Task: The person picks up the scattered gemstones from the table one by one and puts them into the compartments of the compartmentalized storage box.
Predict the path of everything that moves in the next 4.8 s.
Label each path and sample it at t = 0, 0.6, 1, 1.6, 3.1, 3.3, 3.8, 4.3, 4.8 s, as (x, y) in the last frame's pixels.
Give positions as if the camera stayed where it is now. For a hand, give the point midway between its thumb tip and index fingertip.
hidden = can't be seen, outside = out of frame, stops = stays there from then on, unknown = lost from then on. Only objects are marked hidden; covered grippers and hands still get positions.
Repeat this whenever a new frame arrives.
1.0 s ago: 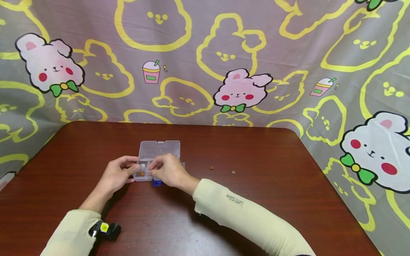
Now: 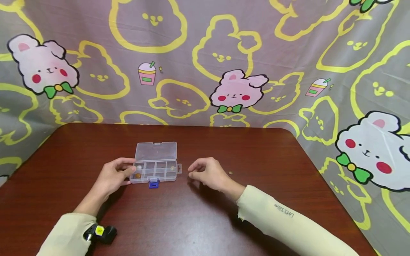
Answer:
right hand: (189, 174) (210, 181) (215, 186) (219, 191) (219, 191) (219, 191) (218, 191) (218, 188) (218, 187)

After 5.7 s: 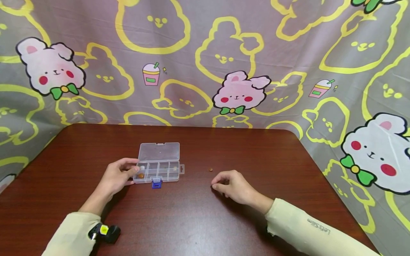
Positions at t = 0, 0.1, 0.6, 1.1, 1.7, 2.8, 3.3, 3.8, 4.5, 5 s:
small yellow-green gemstone: (212, 186) (211, 186) (203, 184) (195, 180) (184, 177) (167, 173) (161, 170) (154, 170) (151, 172) (151, 173)
right hand: (212, 188) (211, 187) (203, 185) (196, 182) (184, 179) (166, 174) (160, 170) (153, 172) stops

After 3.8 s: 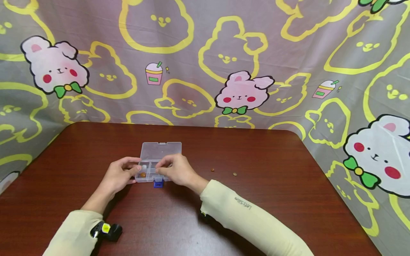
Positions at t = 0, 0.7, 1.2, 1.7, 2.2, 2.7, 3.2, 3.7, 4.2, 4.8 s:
right hand: (155, 171) (152, 172) (152, 172) (152, 172) (154, 172) (160, 172) (176, 174) (196, 179) (212, 185) (228, 183)

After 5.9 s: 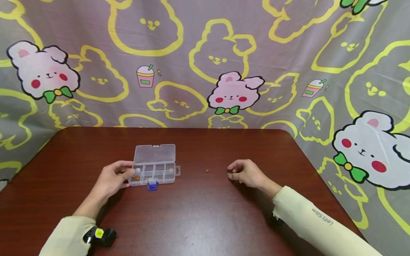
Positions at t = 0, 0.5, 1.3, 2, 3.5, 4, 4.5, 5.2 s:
small pale yellow gemstone: (229, 173) (229, 173) (228, 173) (228, 173) (221, 174) (213, 174) (204, 174) (190, 174)
right hand: (229, 174) (228, 175) (229, 176) (228, 175) (221, 176) (213, 175) (204, 176) (190, 176)

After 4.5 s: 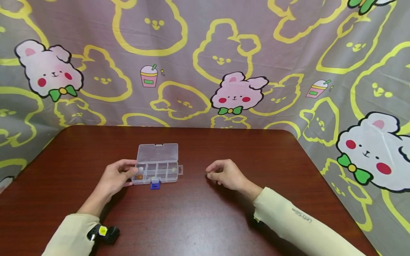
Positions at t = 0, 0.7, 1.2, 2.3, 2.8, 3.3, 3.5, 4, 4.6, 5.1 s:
small pale yellow gemstone: (207, 174) (193, 174) (184, 173) (163, 171) (161, 171) (161, 172) (161, 172) hidden hidden hidden
right hand: (207, 175) (193, 175) (184, 175) (163, 172) (161, 172) (161, 173) (161, 174) (161, 174) (171, 175) (189, 175)

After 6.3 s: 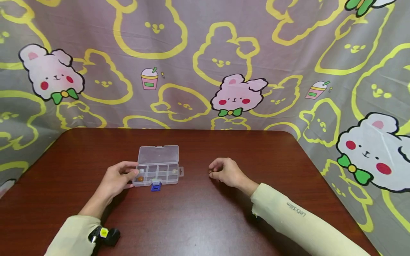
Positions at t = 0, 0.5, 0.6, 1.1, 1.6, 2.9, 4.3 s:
small amber gemstone: (210, 171) (209, 171) (210, 171) (210, 171) (209, 171) (189, 172) (170, 171)
right hand: (209, 173) (209, 174) (209, 174) (209, 174) (209, 173) (189, 173) (169, 173)

